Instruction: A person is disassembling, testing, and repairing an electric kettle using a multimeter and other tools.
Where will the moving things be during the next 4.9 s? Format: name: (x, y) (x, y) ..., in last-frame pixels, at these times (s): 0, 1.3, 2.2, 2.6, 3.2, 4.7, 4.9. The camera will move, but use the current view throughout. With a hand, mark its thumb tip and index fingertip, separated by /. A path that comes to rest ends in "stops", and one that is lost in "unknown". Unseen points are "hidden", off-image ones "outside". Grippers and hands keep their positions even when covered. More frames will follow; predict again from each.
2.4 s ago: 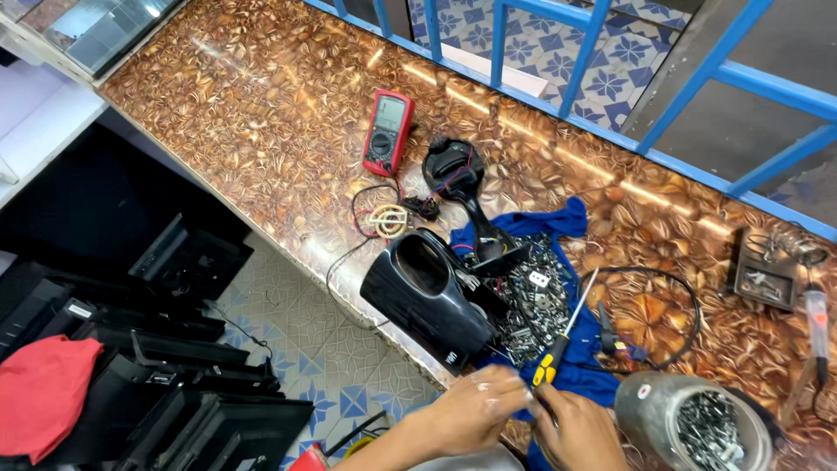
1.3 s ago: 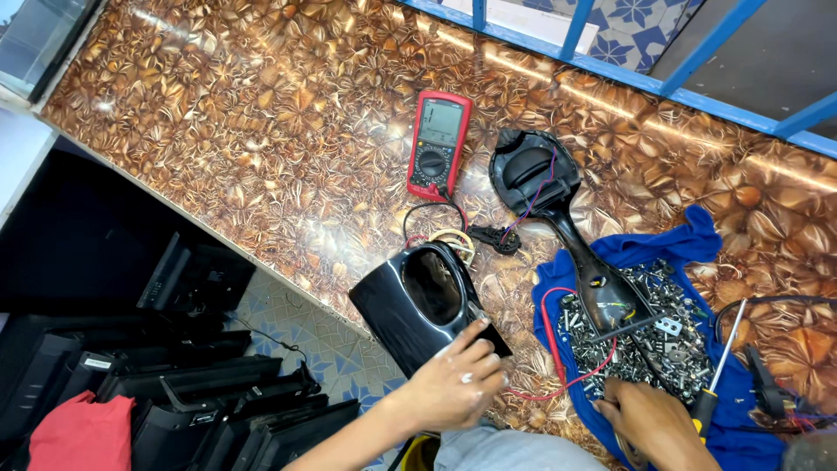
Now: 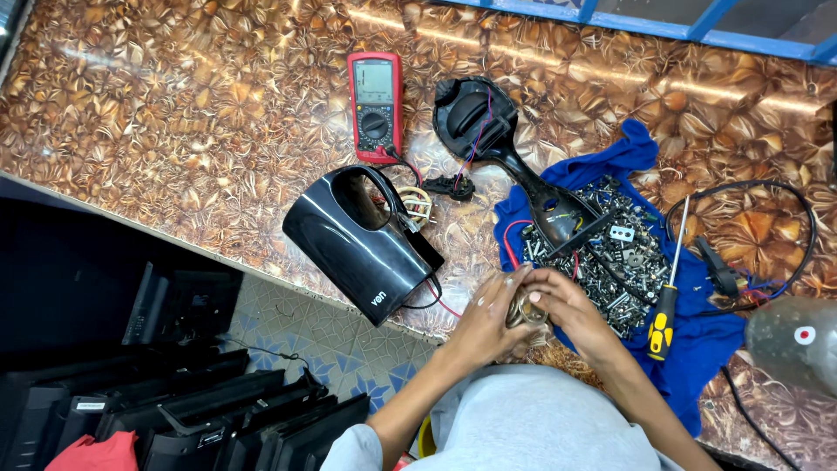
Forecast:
tarnished brown heating element: (526, 310) (499, 294) (506, 308) (511, 295) (525, 310) (534, 313) (537, 318)
red multimeter probe: (513, 256) (513, 256) (539, 278) (540, 281) (613, 315) (624, 316) (611, 321)
left hand: (539, 330)/(532, 265) (519, 309)/(511, 269) (507, 277)/(525, 283) (535, 302)/(532, 277) (530, 326)/(547, 291) (525, 333)/(551, 297) (533, 334)/(557, 302)
right hand: (530, 296)/(521, 276) (627, 297)/(623, 276) (544, 325)/(547, 316) (540, 310)/(550, 304) (559, 328)/(558, 311) (569, 323)/(566, 317) (553, 328)/(553, 318)

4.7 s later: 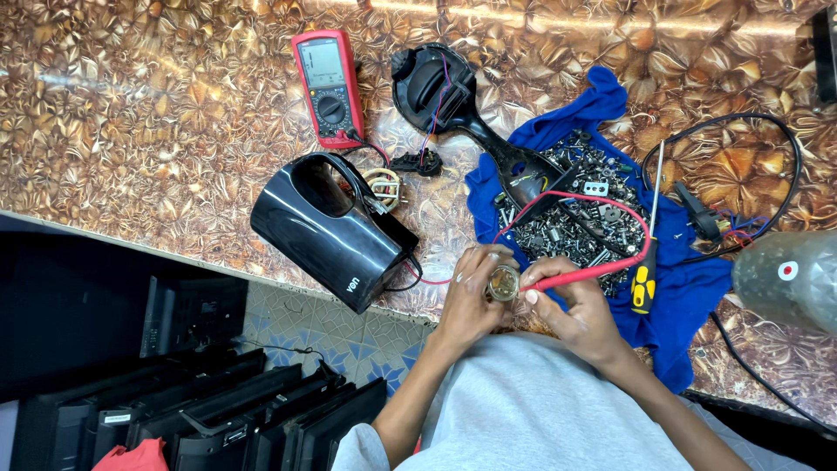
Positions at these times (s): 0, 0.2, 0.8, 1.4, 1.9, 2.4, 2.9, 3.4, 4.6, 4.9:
red multimeter probe: (575, 276) (564, 283) (562, 283) (563, 288) (573, 273) (573, 278) (569, 292) (571, 287) stops

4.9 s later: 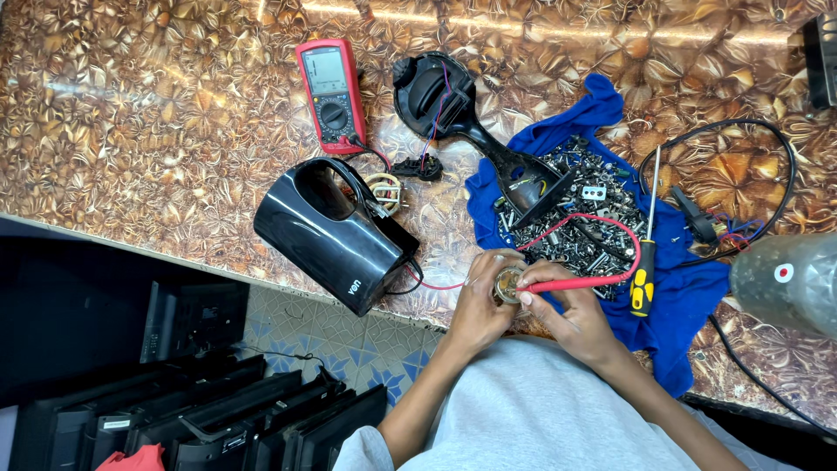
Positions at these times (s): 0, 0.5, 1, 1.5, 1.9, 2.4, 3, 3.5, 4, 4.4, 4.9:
tarnished brown heating element: (507, 287) (511, 290) (514, 302) (512, 307) (511, 305) (511, 305) (507, 281) (516, 279) (500, 302) stops
red multimeter probe: (570, 284) (573, 262) (605, 249) (601, 249) (595, 249) (576, 253) (547, 277) (551, 285) (544, 297) stops
left hand: (510, 300)/(527, 267) (515, 302)/(531, 268) (537, 309)/(537, 287) (540, 306)/(537, 289) (538, 306)/(537, 288) (536, 306)/(539, 285) (512, 299)/(506, 257) (518, 291)/(509, 254) (476, 233)/(467, 211) (452, 210)/(415, 191) (421, 220)/(408, 198)
right hand: (524, 294)/(521, 283) (531, 289)/(524, 275) (573, 279)/(567, 274) (567, 284)/(562, 277) (560, 286)/(557, 280) (544, 289)/(540, 285) (535, 295)/(547, 306) (542, 305)/(566, 312) (558, 321)/(581, 318) stops

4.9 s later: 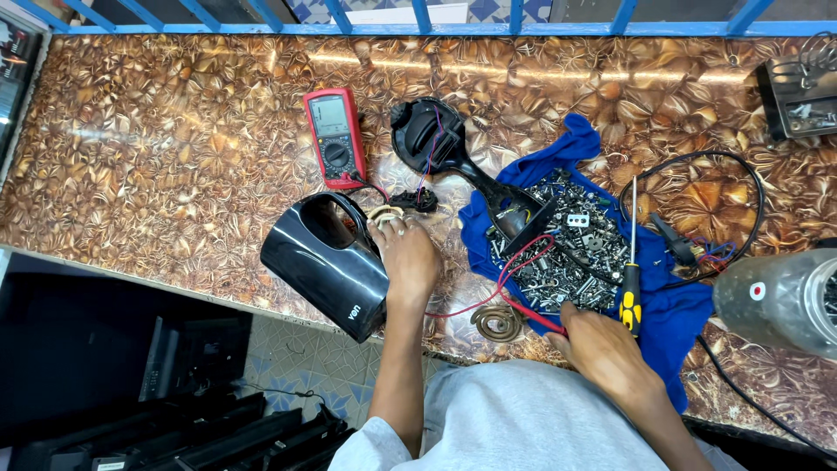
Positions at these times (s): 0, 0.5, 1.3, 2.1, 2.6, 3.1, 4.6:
cream coiled heating element: (387, 217) (442, 218) (531, 318) (542, 310) (542, 309) (540, 315) (549, 316)
red multimeter probe: (535, 317) (535, 317) (564, 335) (564, 335) (564, 335) (564, 335) hidden
black kettle switch connector with wires: (416, 200) (416, 200) (416, 200) (416, 200) (416, 200) (432, 192) (508, 285)
left hand: (420, 246)/(407, 226) (451, 240)/(429, 207) (510, 342)/(524, 304) (510, 280)/(521, 270) (511, 283)/(521, 279) (444, 201)/(414, 181) (494, 275)/(508, 265)
right hand: (548, 338)/(571, 333) (551, 336)/(571, 330) (519, 345)/(533, 284) (519, 350)/(548, 292) (518, 349)/(549, 291) (524, 357)/(536, 302) (536, 333)/(558, 302)

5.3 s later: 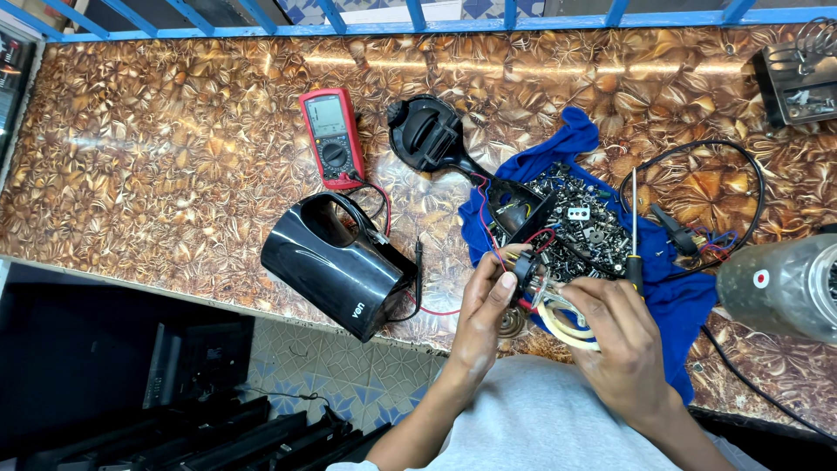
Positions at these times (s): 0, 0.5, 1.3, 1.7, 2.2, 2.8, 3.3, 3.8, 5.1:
cream coiled heating element: (565, 314) (563, 321) (567, 324) (558, 340) (571, 335) (567, 341) (568, 335) (572, 324) (607, 307)
black kettle switch connector with wires: (524, 273) (521, 276) (519, 281) (514, 284) (513, 282) (507, 286) (509, 286) (519, 287) (523, 291)
left hand: (513, 279)/(526, 249) (503, 280)/(525, 250) (501, 284)/(520, 256) (498, 287)/(519, 259) (493, 280)/(515, 261) (490, 293)/(520, 262) (495, 288)/(522, 261) (506, 287)/(524, 261) (504, 286)/(523, 266)
right hand: (583, 321)/(565, 286) (560, 316)/(556, 285) (557, 324)/(564, 298) (554, 336)/(556, 317) (556, 332)/(577, 309) (555, 337)/(578, 329) (557, 334)/(574, 320) (566, 321)/(572, 304) (591, 313)/(632, 295)

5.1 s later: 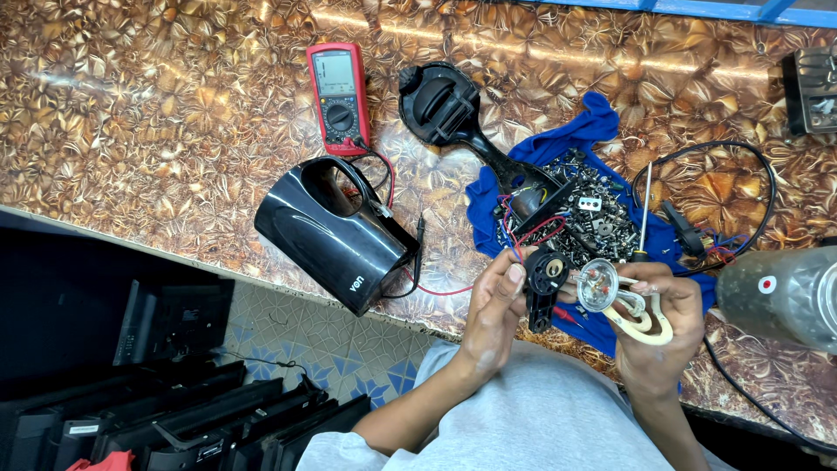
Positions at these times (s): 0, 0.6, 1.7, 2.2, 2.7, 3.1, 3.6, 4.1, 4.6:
cream coiled heating element: (621, 301) (613, 306) (608, 310) (612, 315) (615, 318) (598, 288) (591, 276) (581, 281) (589, 285)
left hand: (521, 271)/(539, 252) (537, 274)/(545, 255) (535, 280)/(540, 254) (517, 287)/(539, 242) (519, 275)/(543, 244) (530, 275)/(553, 252) (539, 269)/(554, 253) (532, 270)/(550, 258) (543, 274)/(562, 264)
right hand: (604, 305)/(649, 290) (610, 298)/(631, 293) (605, 308)/(624, 292) (608, 314)/(627, 298) (612, 315)/(629, 297) (600, 305)/(600, 274) (592, 292)/(589, 261) (568, 284)/(588, 239) (559, 316)/(581, 252)

